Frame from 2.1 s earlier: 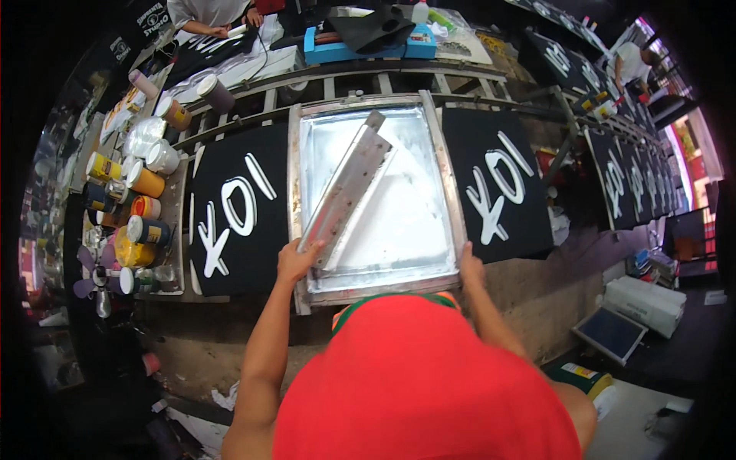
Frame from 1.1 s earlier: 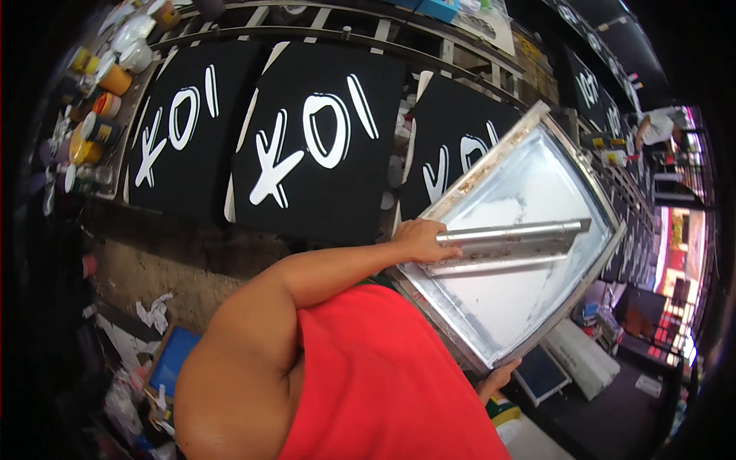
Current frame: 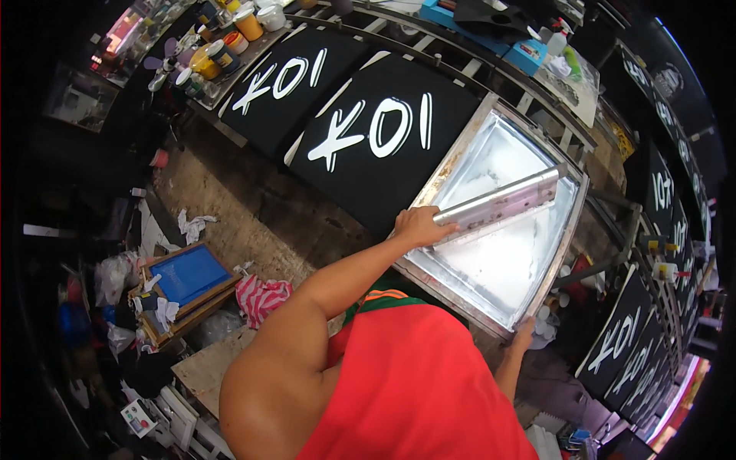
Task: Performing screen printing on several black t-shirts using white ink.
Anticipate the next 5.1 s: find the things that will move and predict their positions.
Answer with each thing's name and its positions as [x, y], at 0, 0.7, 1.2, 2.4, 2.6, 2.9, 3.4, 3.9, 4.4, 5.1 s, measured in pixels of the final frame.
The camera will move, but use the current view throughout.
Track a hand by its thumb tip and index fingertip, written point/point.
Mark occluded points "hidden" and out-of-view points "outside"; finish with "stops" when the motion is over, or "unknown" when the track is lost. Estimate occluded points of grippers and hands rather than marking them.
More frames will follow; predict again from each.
metal squeegee: [499, 204] [489, 199] [496, 209] [455, 283] [509, 198] [519, 178] [457, 282] [460, 268] [535, 157] [527, 169]
left hand: [458, 228]/[435, 217] [455, 217]/[431, 203] [449, 226]/[433, 211] [404, 251]/[421, 243] [465, 162]/[477, 156] [478, 145]/[488, 140] [424, 255]/[427, 235] [439, 246]/[422, 226] [492, 130]/[499, 119] [487, 137]/[491, 130]
right hand: [533, 315]/[520, 321] [519, 307]/[505, 314] [521, 305]/[528, 313] [492, 322]/[495, 308] [541, 234]/[543, 225] [553, 213]/[552, 203] [489, 316]/[500, 304] [488, 289]/[504, 286] [564, 192]/[571, 182] [561, 207]/[562, 197]

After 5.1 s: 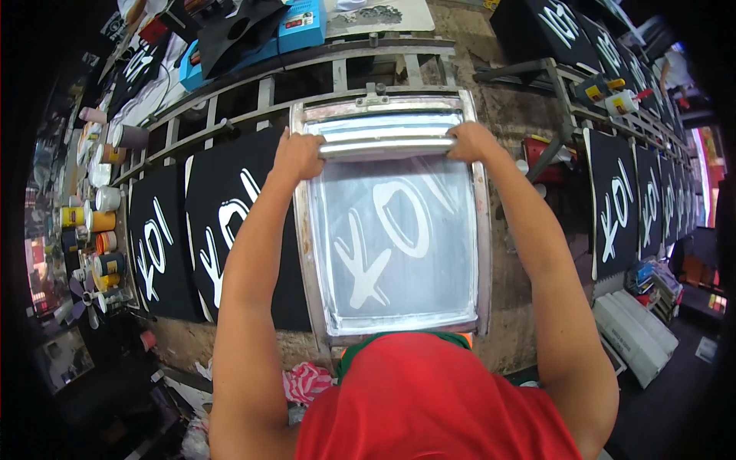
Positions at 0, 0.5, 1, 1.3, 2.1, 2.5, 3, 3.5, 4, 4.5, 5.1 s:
metal squeegee: [385, 146] [400, 326] [384, 129] [398, 292] [393, 190] [402, 320] [399, 297] [388, 175] [385, 120] stops
left hand: [319, 157]/[318, 143] [334, 329]/[341, 317] [314, 139]/[321, 124] [333, 298]/[336, 278] [319, 197]/[326, 183] [341, 328]/[338, 311] [360, 299]/[335, 288] [317, 186]/[311, 163] [319, 135]/[322, 108] [316, 133]/[318, 107] [316, 134]/[320, 114]
right hand: [454, 149]/[448, 135] [464, 321]/[462, 313] [453, 130]/[445, 119] [466, 289]/[463, 275] [465, 191]/[456, 177] [462, 322]/[461, 309] [439, 289]/[460, 272] [446, 174]/[459, 155] [440, 127]/[447, 101] stops

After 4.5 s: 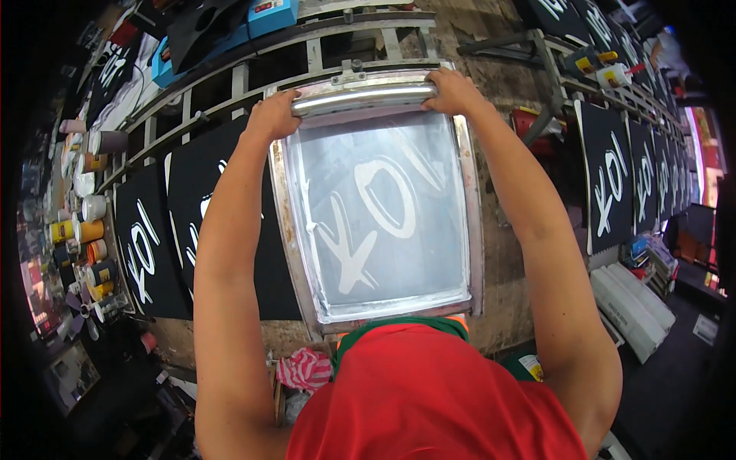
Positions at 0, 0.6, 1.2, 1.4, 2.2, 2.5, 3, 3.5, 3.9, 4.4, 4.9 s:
metal screen printing frame: [377, 198] [377, 198] [377, 198] [377, 198] [377, 198] [377, 198] [384, 204] [433, 211] [556, 294] [591, 328] [614, 266]
metal squeegee: [363, 100] [365, 99] [365, 103] [367, 103] [376, 192] [389, 299] [359, 247] [421, 244] [562, 312] [608, 331] [633, 267]
left hand: [294, 117]/[296, 89] [294, 118]/[298, 97] [297, 122]/[298, 98] [296, 119]/[301, 98] [307, 200]/[309, 183] [324, 301]/[326, 285] [318, 277]/[304, 268] [361, 278]/[347, 266] [521, 320]/[503, 290] [579, 339]/[570, 319] [609, 280]/[594, 266]
right hand: [427, 105]/[429, 76] [426, 106]/[429, 78] [434, 106]/[431, 88] [437, 102]/[431, 86] [451, 185]/[448, 173] [461, 284]/[456, 274] [497, 254]/[498, 256] [522, 295]/[509, 296] [549, 379]/[535, 371] [569, 386]/[557, 382] [613, 334]/[601, 332]

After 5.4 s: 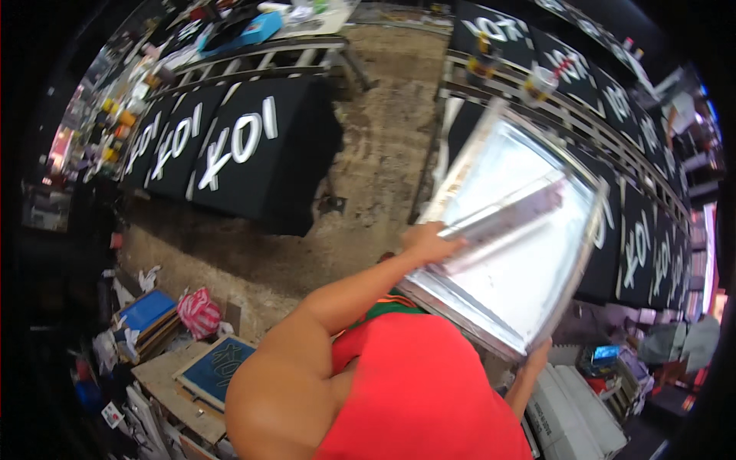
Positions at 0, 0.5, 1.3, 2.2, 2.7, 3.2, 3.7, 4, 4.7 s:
metal screen printing frame: [508, 230] [491, 206] [487, 196] [489, 183] stops
metal squeegee: [503, 222] [501, 196] [485, 177] [506, 230] [506, 237] stops
white ink tub: [538, 85] [538, 85] [538, 85] [538, 85] [537, 83] [551, 99] [566, 129] [571, 132] [572, 178]
red-handled spatula: [561, 68] [561, 68] [561, 68] [561, 68] [561, 68] [510, 115] [549, 157] [543, 152] [522, 185]
left hand: [463, 241]/[440, 228] [451, 232]/[424, 228] [447, 209]/[424, 208] [447, 235]/[439, 214] [424, 190]/[424, 177] [549, 96]/[555, 70] [598, 184]/[617, 174] [608, 184]/[596, 177] [585, 208]/[563, 215]
right hand: [551, 334]/[537, 334] [553, 275]/[539, 286] [545, 262]/[540, 270] [566, 171]/[574, 171] [517, 88]/[537, 86] [532, 116]/[552, 95] [534, 150]/[558, 125] [534, 155]/[571, 127] [527, 190]/[568, 172]

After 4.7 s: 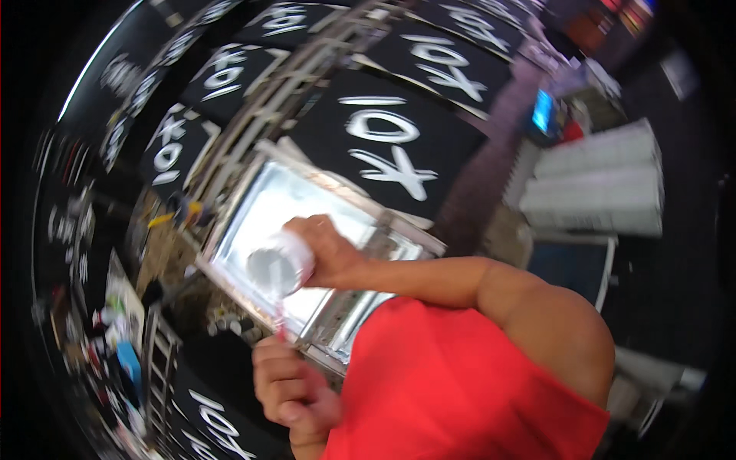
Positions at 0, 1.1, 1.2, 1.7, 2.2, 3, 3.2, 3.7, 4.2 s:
white ink tub: [282, 262] [411, 297] [433, 298] [431, 166] [408, 142] [435, 114] [443, 86] [480, 22] [377, 74]
red-handled spatula: [281, 322] hidden hidden [426, 184] [401, 162] [432, 164] [385, 131] [370, 66] [353, 142]
left hand: [285, 377]/[300, 360] [373, 309]/[392, 308] [378, 284]/[399, 287] [521, 213]/[518, 204] [511, 159]/[512, 148] [516, 129]/[500, 125] [467, 132]/[449, 135] [466, 52]/[450, 81] [357, 170]/[375, 183]
right hand: [298, 278]/[287, 226] [420, 319]/[388, 272] [455, 315]/[415, 274] [426, 203]/[405, 134] [402, 184]/[388, 120] [398, 145]/[417, 79] [400, 109]/[423, 50] [402, 46]/outside [348, 93]/[373, 34]

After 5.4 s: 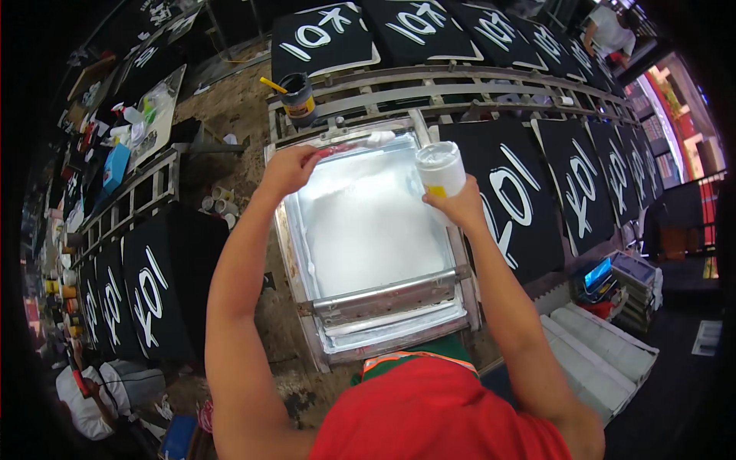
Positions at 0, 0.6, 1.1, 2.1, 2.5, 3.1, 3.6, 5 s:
white ink tub: [440, 170] [434, 182] [452, 171] [485, 154] [420, 159] [446, 184] [404, 181] [472, 173]
red-handled spatula: [347, 146] [282, 166] [402, 196] [428, 199] [338, 175] [302, 170] [264, 164] [423, 217]
left hand: [317, 154]/[315, 152] [248, 178]/[245, 175] [343, 230]/[353, 202] [391, 221]/[398, 228] [296, 200]/[306, 212] [274, 182]/[273, 178] [210, 177]/[210, 180] [381, 230]/[398, 244]
right hand: [429, 197]/[458, 178] [428, 210]/[457, 167] [432, 176]/[487, 126] [464, 152]/[530, 130] [401, 185]/[442, 153] [424, 211]/[461, 183] [402, 213]/[431, 167] [454, 173]/[511, 150]

